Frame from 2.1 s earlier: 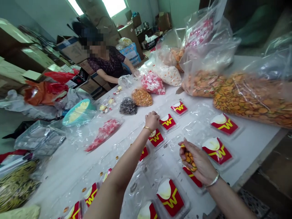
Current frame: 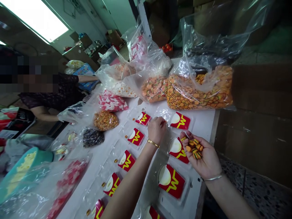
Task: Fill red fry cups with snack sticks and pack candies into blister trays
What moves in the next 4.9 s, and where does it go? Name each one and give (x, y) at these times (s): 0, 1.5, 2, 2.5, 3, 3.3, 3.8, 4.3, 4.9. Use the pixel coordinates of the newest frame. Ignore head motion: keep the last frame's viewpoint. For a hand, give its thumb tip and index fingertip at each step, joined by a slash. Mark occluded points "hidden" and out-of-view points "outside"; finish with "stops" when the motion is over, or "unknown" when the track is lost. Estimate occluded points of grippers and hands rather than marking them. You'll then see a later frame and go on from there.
handful of burger candies: (193, 147) (191, 177) outside outside outside outside outside outside outside
small burger candy: (164, 122) (173, 127) (173, 127) (173, 127) (173, 127) (173, 127) (173, 127) (173, 127) hidden
small burger candy: hidden (164, 148) (171, 153) stops
small burger candy: hidden hidden (170, 195) (158, 184) (160, 184) stops
left hand: (165, 123)/(166, 124) (164, 156)/(169, 155) (166, 204)/(167, 200) (152, 191)/(157, 187) outside outside outside outside outside
right hand: (191, 138)/(189, 132) (185, 157)/(185, 158) (173, 198)/(174, 200) (173, 200)/(172, 200) outside outside outside outside outside

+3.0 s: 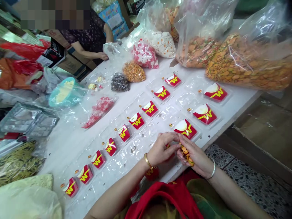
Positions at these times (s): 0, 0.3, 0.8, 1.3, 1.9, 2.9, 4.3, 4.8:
handful of burger candies: (187, 156) (178, 168) (173, 167) (162, 186) (145, 190) (126, 216) (109, 217) outside
small burger candy: (168, 146) (152, 145) (154, 146) stops
small burger candy: hidden hidden hidden (149, 173) hidden (141, 168) stops
small burger candy: hidden hidden hidden hidden hidden hidden (100, 200) (103, 206)
left hand: (180, 146)/(182, 140) (151, 148)/(152, 147) (150, 150)/(151, 147) (153, 175)/(156, 172) (135, 173)/(138, 170) (115, 190)/(118, 188) (96, 218)/(100, 205) outside
right hand: (181, 137)/(174, 138) (170, 152)/(167, 150) (166, 152)/(164, 150) (152, 168)/(150, 159) (136, 176)/(140, 170) (114, 197)/(119, 200) (103, 212)/(105, 205) outside/(98, 218)

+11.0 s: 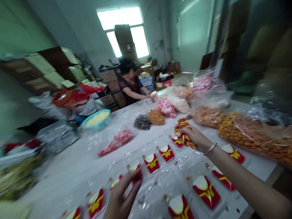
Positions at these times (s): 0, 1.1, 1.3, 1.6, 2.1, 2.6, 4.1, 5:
handful of pizza candies: (184, 133) outside outside outside outside outside outside outside
round pizza candy: hidden hidden hidden hidden hidden (74, 215) (78, 203) (78, 203)
left hand: (142, 183)/(143, 172) outside outside outside/(51, 215) outside outside (94, 190)/(95, 190) outside
right hand: (178, 130)/(176, 128) outside outside outside outside outside (101, 215)/(104, 215) (116, 212)/(118, 211)

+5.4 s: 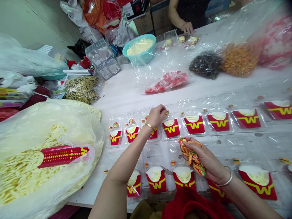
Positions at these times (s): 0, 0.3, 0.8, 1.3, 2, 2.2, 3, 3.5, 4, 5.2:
handful of pizza candies: (192, 156) (197, 150) (213, 142) (234, 144) (261, 145) (268, 142) outside outside outside outside
round pizza candy: (167, 113) (169, 115) hidden hidden (172, 111) (172, 111) (172, 111) (172, 111) (172, 111) hidden
round pizza candy: hidden hidden (196, 110) (193, 107) hidden hidden (209, 103) (209, 103) hidden hidden
round pizza candy: hidden hidden hidden hidden (229, 98) (223, 101) (239, 100) (252, 98) hidden hidden
round pizza candy: hidden hidden hidden hidden hidden hidden (265, 94) (282, 92) hidden hidden
left hand: (167, 110)/(167, 112) (168, 112)/(168, 113) (194, 112)/(192, 113) (192, 106)/(188, 106) (221, 102)/(217, 101) (214, 102)/(213, 102) (250, 94)/(251, 96) outside/(287, 119) (288, 82)/(288, 81) outside
right hand: (185, 142)/(183, 140) (192, 137)/(190, 134) (210, 127)/(204, 128) (243, 124)/(221, 129) (259, 128)/(244, 125) (268, 126)/(256, 125) outside/(286, 126) outside outside outside

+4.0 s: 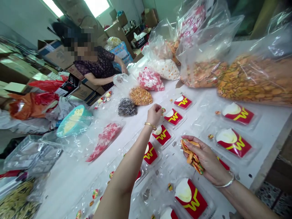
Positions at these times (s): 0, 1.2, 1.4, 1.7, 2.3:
handful of pizza candies: (192, 156) (209, 140) (211, 138) (215, 135) (252, 142)
round pizza candy: (163, 111) hidden hidden hidden (175, 103)
round pizza candy: hidden (176, 95) (175, 95) (177, 94) (186, 88)
left hand: (162, 110)/(161, 109) (174, 95)/(175, 96) (173, 94)/(174, 96) (177, 96)/(179, 95) (222, 99)/(218, 100)
right hand: (187, 142)/(184, 139) (205, 124)/(199, 123) (207, 126)/(202, 123) (211, 124)/(206, 121) (248, 127)/(241, 125)

